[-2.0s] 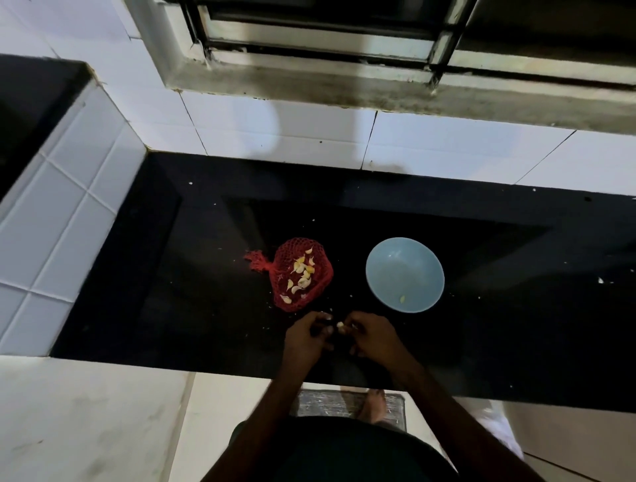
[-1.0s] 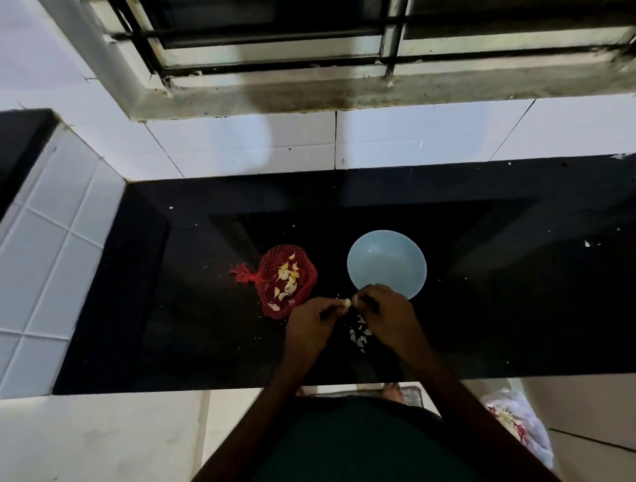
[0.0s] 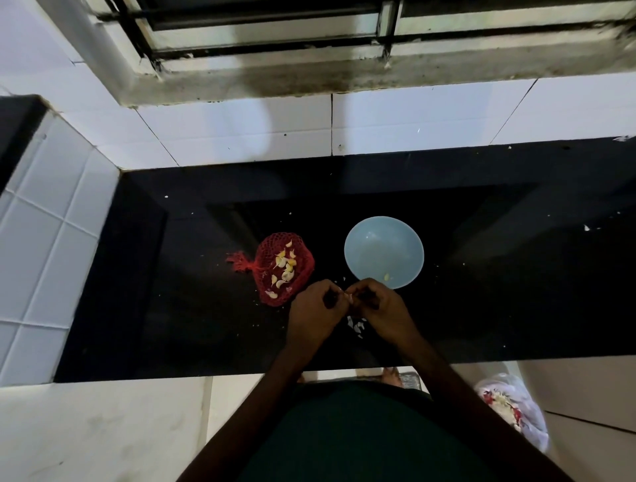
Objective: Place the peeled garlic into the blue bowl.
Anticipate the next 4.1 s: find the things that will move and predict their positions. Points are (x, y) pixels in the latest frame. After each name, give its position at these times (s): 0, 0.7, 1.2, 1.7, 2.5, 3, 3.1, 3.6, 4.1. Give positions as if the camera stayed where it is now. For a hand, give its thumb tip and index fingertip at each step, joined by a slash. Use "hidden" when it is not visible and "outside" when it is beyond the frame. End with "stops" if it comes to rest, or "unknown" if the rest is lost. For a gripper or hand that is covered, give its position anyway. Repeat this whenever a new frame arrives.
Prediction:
right hand: (348, 302)/(348, 294) (364, 301)/(356, 295) (353, 299)/(357, 294) (356, 299)/(353, 293) (354, 300)/(349, 292) (350, 295)/(353, 295) (355, 295)/(355, 295) (349, 298)/(349, 291) (362, 296)/(351, 295)

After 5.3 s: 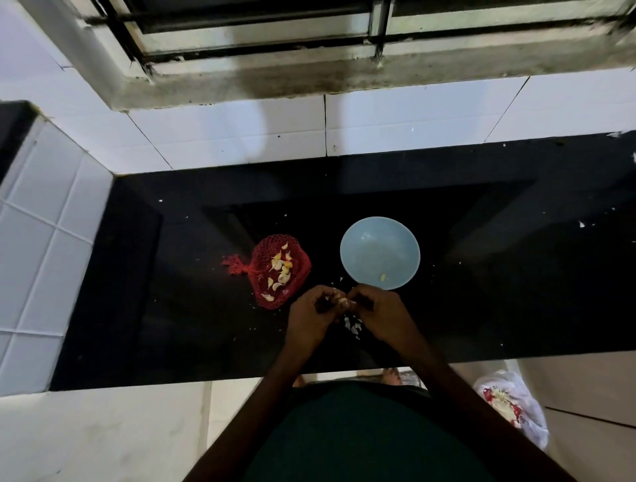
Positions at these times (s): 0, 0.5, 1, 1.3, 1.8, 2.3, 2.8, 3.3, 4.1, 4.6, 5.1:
small pale garlic clove: (344, 301) (353, 304) (356, 307) (356, 307) (365, 291) (389, 273) (388, 261) stops
yellowish garlic clove: hidden hidden hidden hidden hidden hidden hidden hidden hidden (274, 256) (339, 309)
left hand: (345, 306)/(342, 296) (339, 296)/(345, 304) (350, 302)/(351, 303) (343, 307)/(341, 299) (340, 299)/(342, 302) (350, 301)/(354, 298) (332, 305)/(336, 292) (323, 305)/(314, 308) (304, 303)/(308, 300) (298, 305)/(303, 300) (317, 307)/(321, 303)
right hand: (344, 302)/(346, 301) (361, 310)/(359, 305) (360, 312)/(360, 307) (364, 303)/(360, 302) (374, 296)/(374, 295) (389, 273)/(389, 273) (356, 305)/(358, 306) (283, 257)/(279, 257) (273, 261)/(270, 256) (278, 248)/(280, 247) (344, 314)/(343, 313)

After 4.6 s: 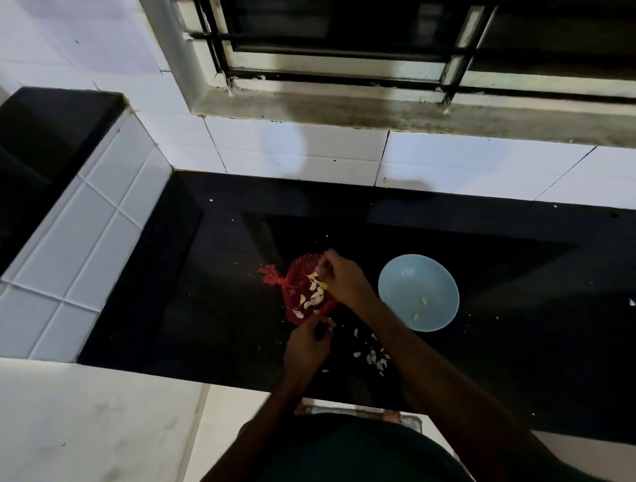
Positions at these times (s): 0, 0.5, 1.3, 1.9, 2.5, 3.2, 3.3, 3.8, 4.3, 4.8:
yellowish garlic clove: (313, 275) (369, 342) (358, 342) (356, 337) (360, 341) hidden hidden hidden hidden (380, 328)
left hand: (328, 328)/(334, 324) (347, 335)/(351, 331) (356, 351)/(358, 346) (352, 336)/(353, 339) (332, 311)/(324, 313) (346, 341)/(339, 338) (348, 342)/(341, 340) (345, 343)/(339, 340) (341, 339)/(337, 335) (373, 339)/(378, 325)
right hand: (319, 269)/(321, 268) (373, 347)/(373, 346) (358, 346)/(363, 351) (355, 338)/(359, 343) (360, 340)/(366, 342) (362, 353)/(362, 341) (362, 355)/(362, 341) (371, 363)/(367, 349) (356, 346)/(357, 340) (383, 324)/(368, 334)

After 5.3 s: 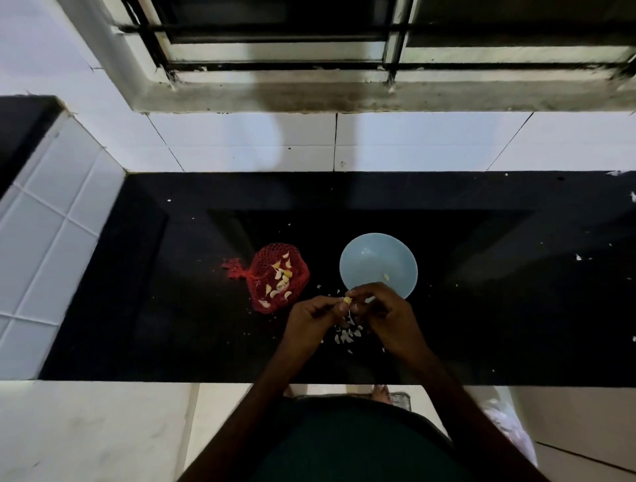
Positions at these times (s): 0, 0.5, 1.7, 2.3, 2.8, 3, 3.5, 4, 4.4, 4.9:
yellowish garlic clove: (347, 300) (352, 305) (336, 283) (342, 289) (350, 290) (351, 296) (342, 305) (340, 300) (341, 301) (336, 298)
left hand: (342, 306)/(348, 304) (349, 305)/(356, 309) (328, 284)/(333, 281) (333, 286)/(336, 289) (329, 291)/(332, 298) (320, 294)/(326, 308) (332, 312)/(336, 307) (336, 306)/(340, 303) (341, 308)/(340, 305) (330, 299)/(334, 295)
right hand: (353, 305)/(351, 296) (361, 300)/(360, 298) (360, 282)/(356, 277) (342, 292)/(342, 287) (351, 290)/(351, 288) (352, 300)/(353, 295) (344, 307)/(345, 303) (342, 305)/(343, 297) (351, 302)/(349, 299) (348, 297)/(348, 306)

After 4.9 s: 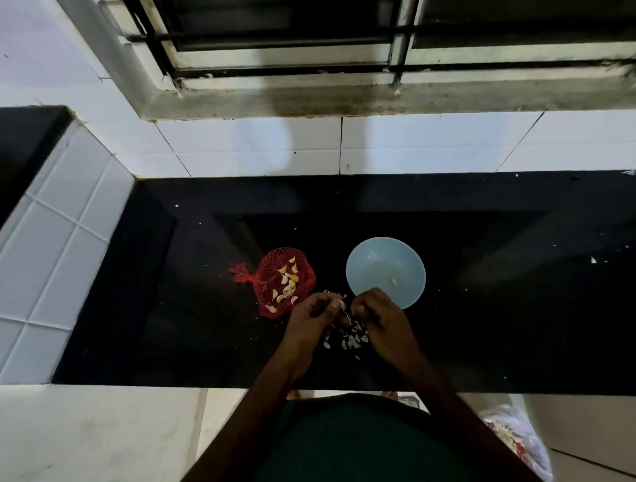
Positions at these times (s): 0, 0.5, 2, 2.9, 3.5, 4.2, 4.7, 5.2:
yellowish garlic clove: (343, 304) (348, 309) (354, 305) (346, 316) (355, 321) (359, 311) (363, 308) (368, 301)
left hand: (337, 305)/(341, 301) (342, 306)/(344, 308) (346, 310)/(351, 304) (352, 320)/(341, 295) (359, 332)/(350, 298) (360, 321)/(355, 309) (373, 316)/(363, 307) (363, 306)/(366, 299)
right hand: (355, 304)/(355, 312) (349, 310)/(350, 315) (360, 301)/(361, 306) (350, 318)/(347, 309) (359, 321)/(357, 321) (368, 311)/(365, 305) (378, 312)/(362, 306) (380, 308)/(367, 301)

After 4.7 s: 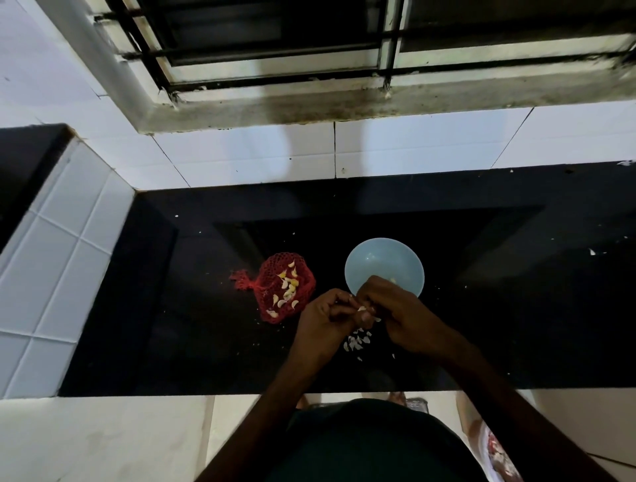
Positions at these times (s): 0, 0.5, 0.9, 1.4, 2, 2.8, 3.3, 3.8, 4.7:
yellowish garlic clove: (361, 309) (365, 302) (355, 299) (358, 302) (361, 293) (353, 284) (350, 288) (357, 297) (360, 301)
left hand: (371, 317)/(361, 308) (361, 307)/(364, 299) (354, 304)/(356, 297) (353, 303)/(357, 298) (353, 297)/(359, 299) (348, 288)/(355, 284) (353, 297)/(344, 284) (357, 305)/(353, 294) (359, 306)/(362, 296)
right hand: (376, 312)/(360, 306) (378, 309)/(365, 301) (376, 305)/(366, 294) (371, 300)/(363, 294) (361, 295)/(363, 291) (360, 285)/(360, 279) (365, 283)/(357, 280) (362, 297)/(363, 290) (366, 306)/(367, 304)

